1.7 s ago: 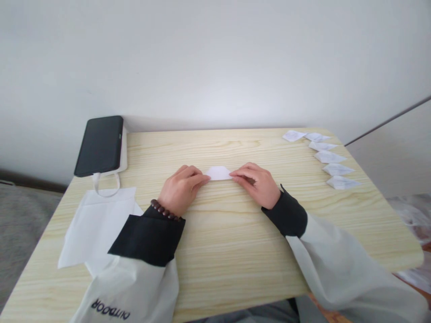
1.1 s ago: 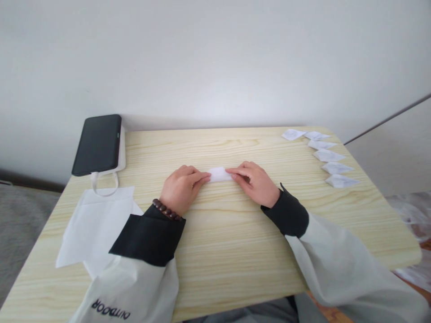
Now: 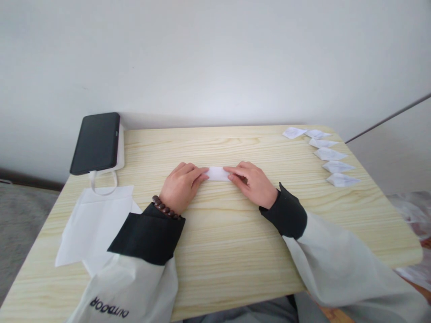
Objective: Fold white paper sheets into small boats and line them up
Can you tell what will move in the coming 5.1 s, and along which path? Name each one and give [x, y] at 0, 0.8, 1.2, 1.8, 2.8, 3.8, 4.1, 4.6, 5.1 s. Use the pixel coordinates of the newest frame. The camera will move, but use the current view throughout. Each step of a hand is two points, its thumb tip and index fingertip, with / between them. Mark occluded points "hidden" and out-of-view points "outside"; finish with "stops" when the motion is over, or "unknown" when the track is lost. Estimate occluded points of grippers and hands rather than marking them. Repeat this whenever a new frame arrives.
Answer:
left hand: [207, 175]/[208, 170] [206, 175]/[209, 171] [203, 174]/[207, 171] [203, 174]/[207, 171] [213, 176]/[215, 175] [203, 172]/[207, 174] [195, 170]/[200, 170] [207, 176]/[213, 161] [205, 171]/[208, 166]
right hand: [229, 176]/[222, 170] [229, 175]/[221, 169] [231, 180]/[215, 183] [250, 180]/[236, 186] [230, 177]/[224, 175] [235, 171]/[231, 172] [243, 166]/[238, 166] [235, 168]/[229, 166] [232, 172]/[225, 171]

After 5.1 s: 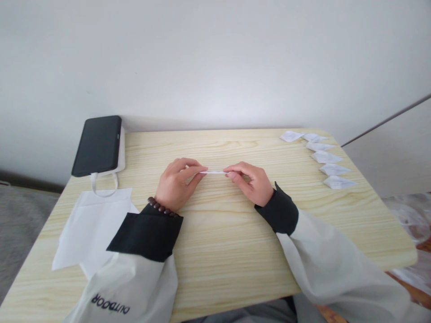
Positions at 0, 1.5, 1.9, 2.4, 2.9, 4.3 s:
folded white paper: [214, 172] [206, 178] [206, 182] [209, 182] [211, 176] [225, 176]
left hand: [205, 173]/[208, 169] [213, 178]/[212, 171] [219, 181]/[219, 178] [215, 182]/[221, 181] [210, 177]/[215, 173] [209, 174]/[207, 172]
right hand: [231, 175]/[225, 173] [230, 178]/[224, 173] [229, 177]/[222, 176] [225, 180]/[222, 182] [231, 173]/[228, 175] [225, 178]/[225, 178]

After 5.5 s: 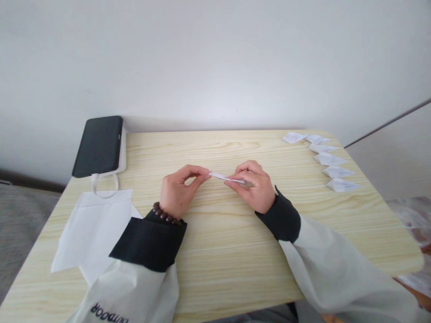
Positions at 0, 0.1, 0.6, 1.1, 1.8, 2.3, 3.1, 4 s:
folded white paper: [226, 179] [225, 179] [224, 180] [226, 180] [232, 180] [233, 180] [234, 181] [219, 173]
left hand: [210, 176]/[208, 175] [210, 176]/[206, 174] [209, 177]/[208, 177] [209, 176]/[207, 175] [213, 181]/[214, 181] [211, 184]/[218, 186] [217, 181]/[216, 185] [210, 179]/[208, 174]
right hand: [227, 181]/[226, 181] [226, 181]/[226, 181] [229, 181]/[226, 181] [227, 182]/[226, 182] [227, 184]/[228, 183] [229, 183]/[230, 181] [228, 183]/[229, 182] [232, 178]/[238, 171]

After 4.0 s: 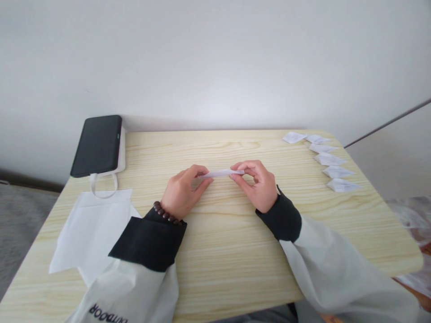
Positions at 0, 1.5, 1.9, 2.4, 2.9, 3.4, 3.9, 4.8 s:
folded white paper: [220, 173] [213, 178] [212, 179] [211, 180] [212, 182] [213, 182] [212, 183] [209, 185]
left hand: [211, 179]/[208, 174] [212, 178]/[213, 177] [212, 180]/[218, 179] [217, 182]/[216, 182] [223, 188]/[219, 187] [223, 187]/[217, 193] [221, 185]/[220, 185] [222, 184]/[221, 186]
right hand: [233, 178]/[238, 171] [232, 181]/[227, 181] [232, 181]/[227, 181] [236, 179]/[231, 181] [235, 178]/[233, 179] [237, 180]/[234, 181] [233, 175]/[231, 185] [228, 185]/[226, 188]

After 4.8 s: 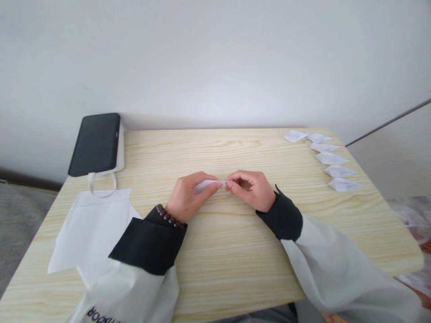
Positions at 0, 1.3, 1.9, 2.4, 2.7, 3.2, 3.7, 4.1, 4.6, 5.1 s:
folded white paper: [209, 185] [219, 163] [220, 160] [217, 162] [216, 163] [216, 162] [218, 159] [223, 160] [223, 161] [216, 170]
left hand: [222, 184]/[221, 185] [205, 167]/[195, 162] [199, 160]/[199, 163] [199, 163]/[192, 157] [197, 163]/[195, 161] [199, 162]/[195, 160] [199, 161]/[195, 160] [202, 168]/[202, 165] [205, 167]/[201, 154] [223, 177]/[218, 158]
right hand: [229, 184]/[226, 187] [240, 168]/[238, 175] [240, 168]/[239, 174] [236, 174]/[235, 182] [235, 175]/[235, 181] [235, 173]/[234, 180] [237, 169]/[236, 177] [243, 164]/[244, 174] [243, 165]/[245, 176] [231, 182]/[231, 174]

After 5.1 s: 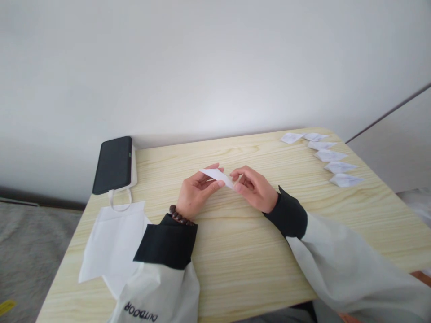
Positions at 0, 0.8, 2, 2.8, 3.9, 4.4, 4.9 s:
folded white paper: [218, 177] [229, 183] [227, 190] [225, 194] [224, 184] [226, 186] [226, 189]
left hand: [224, 183]/[219, 166] [228, 188]/[227, 171] [226, 187]/[226, 176] [223, 185]/[227, 177] [218, 184]/[224, 174] [219, 180]/[228, 177] [225, 181]/[228, 176]
right hand: [233, 187]/[232, 180] [236, 186]/[237, 181] [235, 186]/[232, 182] [231, 190]/[234, 192] [240, 184]/[230, 184] [240, 185]/[229, 187] [240, 186]/[229, 190]

